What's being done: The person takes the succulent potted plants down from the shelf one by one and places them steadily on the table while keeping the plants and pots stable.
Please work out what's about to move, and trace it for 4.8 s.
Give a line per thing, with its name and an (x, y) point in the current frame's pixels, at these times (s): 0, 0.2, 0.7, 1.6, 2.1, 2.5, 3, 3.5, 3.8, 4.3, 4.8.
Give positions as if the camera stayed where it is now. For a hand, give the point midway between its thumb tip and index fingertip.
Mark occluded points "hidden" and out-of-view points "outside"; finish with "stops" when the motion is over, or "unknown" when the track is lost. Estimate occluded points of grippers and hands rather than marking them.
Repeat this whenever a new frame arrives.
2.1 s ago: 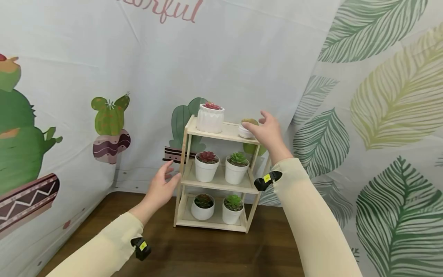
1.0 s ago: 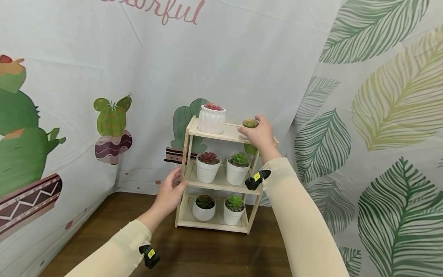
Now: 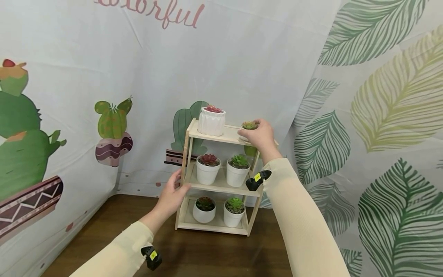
small round white pot with yellow-green succulent: (249, 130) (249, 130) (249, 130) (252, 127) (261, 125) (270, 131) (284, 146) (284, 177) (280, 194) (277, 220) (276, 234)
right hand: (241, 126) (241, 126) (244, 128) (247, 126) (257, 123) (265, 128) (278, 143) (276, 176) (271, 192) (269, 217) (269, 232)

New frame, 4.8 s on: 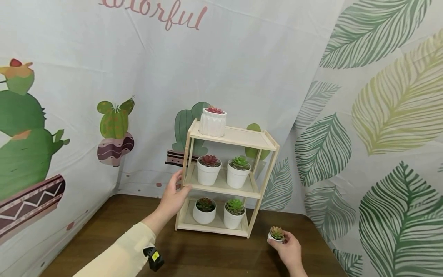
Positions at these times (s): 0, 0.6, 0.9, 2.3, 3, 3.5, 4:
right hand: (269, 235) (268, 240) (268, 241) (269, 241) (280, 212) (273, 178) (265, 170)

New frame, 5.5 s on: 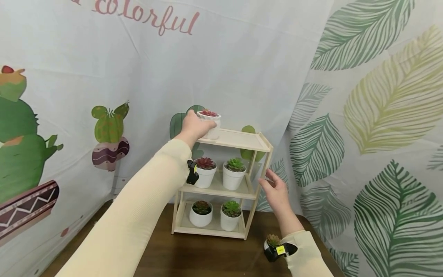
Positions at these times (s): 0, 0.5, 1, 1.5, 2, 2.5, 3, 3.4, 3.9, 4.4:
ribbed white pot with red succulent: (209, 124) (209, 124) (209, 124) (210, 124) (210, 118) (209, 105) (197, 102) (181, 108) (154, 127) (134, 156)
left hand: (199, 115) (202, 117) (205, 119) (205, 120) (207, 114) (205, 101) (193, 98) (177, 103) (152, 122) (132, 152)

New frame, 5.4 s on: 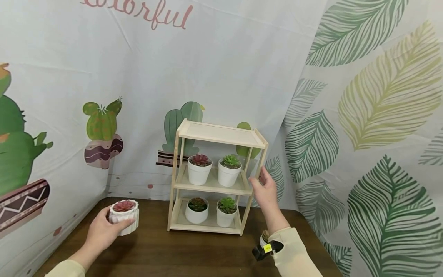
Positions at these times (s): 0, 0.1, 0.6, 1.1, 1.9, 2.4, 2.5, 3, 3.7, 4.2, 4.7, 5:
ribbed white pot with red succulent: (125, 216) (125, 218) (125, 225) (123, 226) (121, 226) (120, 227) (120, 227) (118, 228) (111, 222) stops
left hand: (121, 211) (121, 213) (119, 218) (119, 221) (118, 223) (118, 226) (117, 226) (115, 224) (122, 198) (151, 170) (163, 158) (169, 159)
right hand: (252, 171) (252, 171) (252, 171) (252, 170) (252, 171) (251, 173) (251, 173) (250, 174) (239, 173) (231, 173) (229, 169) (229, 167)

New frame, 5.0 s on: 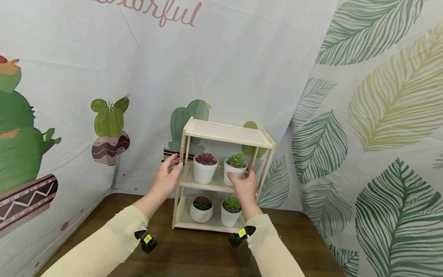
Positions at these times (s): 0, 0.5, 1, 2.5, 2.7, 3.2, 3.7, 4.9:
tapered white pot with bright green succulent: (235, 170) (236, 170) (235, 170) (236, 170) (235, 173) (247, 184) (280, 194) (298, 227)
right hand: (235, 167) (235, 167) (232, 166) (232, 166) (230, 169) (243, 179) (275, 190) (293, 222)

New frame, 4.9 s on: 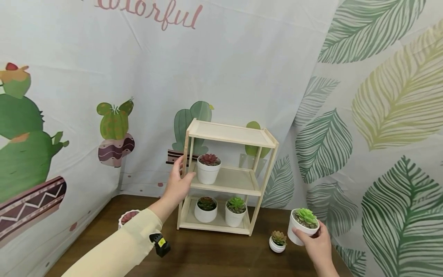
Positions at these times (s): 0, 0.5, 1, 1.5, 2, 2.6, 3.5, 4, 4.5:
tapered white pot with bright green succulent: (302, 226) (304, 239) (302, 243) (300, 243) stops
left hand: (185, 161) (185, 161) (185, 161) (185, 162) (184, 162) (183, 164) (177, 180) (187, 178) (196, 169)
right hand: (298, 222) (297, 235) (296, 239) (295, 241) (294, 241) (293, 240) (297, 208) (285, 174) (274, 156)

